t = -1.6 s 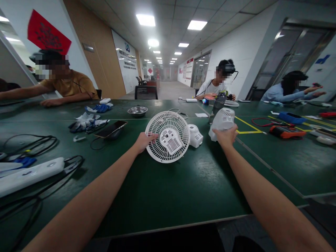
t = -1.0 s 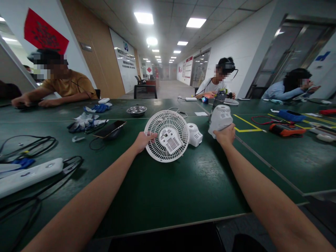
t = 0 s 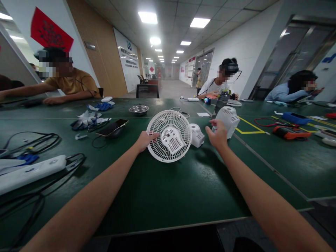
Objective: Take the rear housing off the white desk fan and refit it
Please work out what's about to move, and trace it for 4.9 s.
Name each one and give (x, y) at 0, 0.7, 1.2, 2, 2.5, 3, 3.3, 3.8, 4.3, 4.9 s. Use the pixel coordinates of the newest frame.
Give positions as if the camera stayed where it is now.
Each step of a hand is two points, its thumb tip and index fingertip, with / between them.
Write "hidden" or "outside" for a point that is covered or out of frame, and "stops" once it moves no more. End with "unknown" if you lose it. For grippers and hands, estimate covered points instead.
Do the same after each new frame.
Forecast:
white fan grille with motor: (169, 136) (170, 136) (168, 135) (166, 139) (165, 146) (166, 146) (166, 147) (165, 150) (165, 153) (164, 154)
white rear motor housing: (197, 135) (197, 135) (197, 135) (197, 135) (197, 135) (193, 130) (189, 126) (167, 127) (166, 131) (168, 132)
left hand: (160, 134)/(159, 134) (157, 130)/(158, 135) (155, 127)/(156, 133) (147, 122)/(158, 130) (154, 132)/(158, 133) (155, 132)/(156, 131) (156, 131)/(156, 131) (156, 132)/(159, 130) (159, 133)/(165, 130) (164, 140)/(165, 133)
right hand: (207, 127)/(210, 120) (189, 131)/(188, 133) (180, 136)/(175, 139) (180, 137)/(189, 127) (179, 142)/(183, 128) (195, 139)/(201, 128) (199, 126)/(193, 131) (176, 141)/(183, 125) (176, 144)/(178, 126) (176, 145)/(179, 126)

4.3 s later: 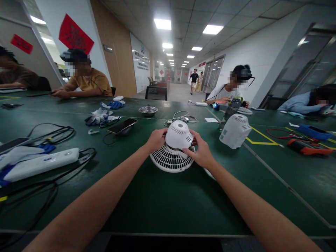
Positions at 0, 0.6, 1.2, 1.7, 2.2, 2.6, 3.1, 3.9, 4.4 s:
white fan grille with motor: (172, 156) (172, 157) (172, 160) (172, 160) (178, 157) (178, 158) (177, 158) (177, 152) (177, 145)
white rear motor housing: (179, 136) (181, 137) (181, 139) (181, 139) (183, 138) (182, 139) (182, 139) (187, 138) (194, 133)
left hand: (167, 136)/(173, 133) (173, 143)/(174, 137) (176, 151)/(176, 137) (174, 153)/(176, 136) (178, 155)/(177, 124) (178, 154)/(179, 127) (177, 157)/(178, 127) (164, 134)/(163, 142) (157, 126)/(161, 132)
right hand: (184, 149)/(188, 131) (184, 150)/(188, 131) (182, 151)/(188, 132) (183, 151)/(187, 132) (188, 151)/(190, 129) (189, 155)/(188, 130) (187, 156)/(188, 131) (193, 146)/(194, 129) (192, 144)/(201, 128)

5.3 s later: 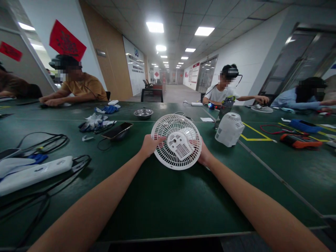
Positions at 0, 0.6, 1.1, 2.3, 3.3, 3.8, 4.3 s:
stack of white housings: (229, 130) (229, 130) (228, 128) (221, 117) (228, 125) (229, 126) (227, 132)
right hand: (190, 138)/(192, 132) (213, 133)/(220, 125) (222, 138)/(237, 133) (210, 130)/(225, 126) (224, 132)/(239, 127) (228, 127)/(243, 123) (207, 132)/(218, 122)

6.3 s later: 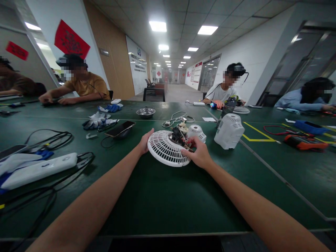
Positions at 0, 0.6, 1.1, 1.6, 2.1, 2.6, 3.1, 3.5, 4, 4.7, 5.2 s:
white fan grille with motor: (170, 147) (170, 150) (170, 150) (171, 150) (171, 152) (171, 154) (170, 158) stops
white rear motor housing: (197, 134) (196, 134) (198, 131) (184, 127) (178, 135) (179, 137) (178, 139) stops
left hand: (154, 129)/(162, 134) (160, 135)/(162, 136) (160, 135)/(162, 136) (160, 135)/(162, 136) (161, 134)/(161, 134) (166, 142)/(171, 136) (165, 142)/(169, 140) (165, 143)/(169, 140) (164, 142)/(171, 139) (172, 148)/(172, 138) (172, 148)/(172, 137)
right hand: (182, 150)/(189, 144) (197, 142)/(201, 130) (199, 138)/(204, 134) (190, 139)/(193, 129) (184, 148)/(187, 130) (182, 150)/(186, 130) (184, 152)/(186, 130) stops

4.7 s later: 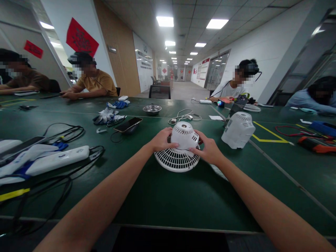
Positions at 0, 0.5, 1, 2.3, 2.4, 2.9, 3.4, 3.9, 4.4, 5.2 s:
left hand: (179, 145)/(179, 135) (179, 145)/(179, 134) (179, 147)/(179, 135) (180, 146)/(179, 132) (180, 146)/(179, 132) (176, 142)/(178, 130) (182, 151)/(178, 119) (180, 147)/(178, 123) (181, 151)/(180, 125) (182, 153)/(179, 125)

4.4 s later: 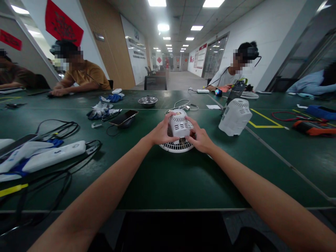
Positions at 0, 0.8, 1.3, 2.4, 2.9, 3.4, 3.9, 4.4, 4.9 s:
white fan grille with motor: (176, 142) (177, 142) hidden (177, 131) (180, 125) stops
stack of white housings: (235, 117) (235, 117) (235, 117) (235, 117) (235, 117) (235, 117) (235, 117) (234, 114) (231, 100)
white rear motor housing: (180, 124) (180, 125) (181, 126) (191, 116) (199, 119) (206, 122) (213, 125) stops
right hand: (186, 137)/(186, 117) (191, 135)/(186, 117) (184, 141)/(188, 116) (192, 130)/(200, 112) (196, 125)/(189, 126) unknown

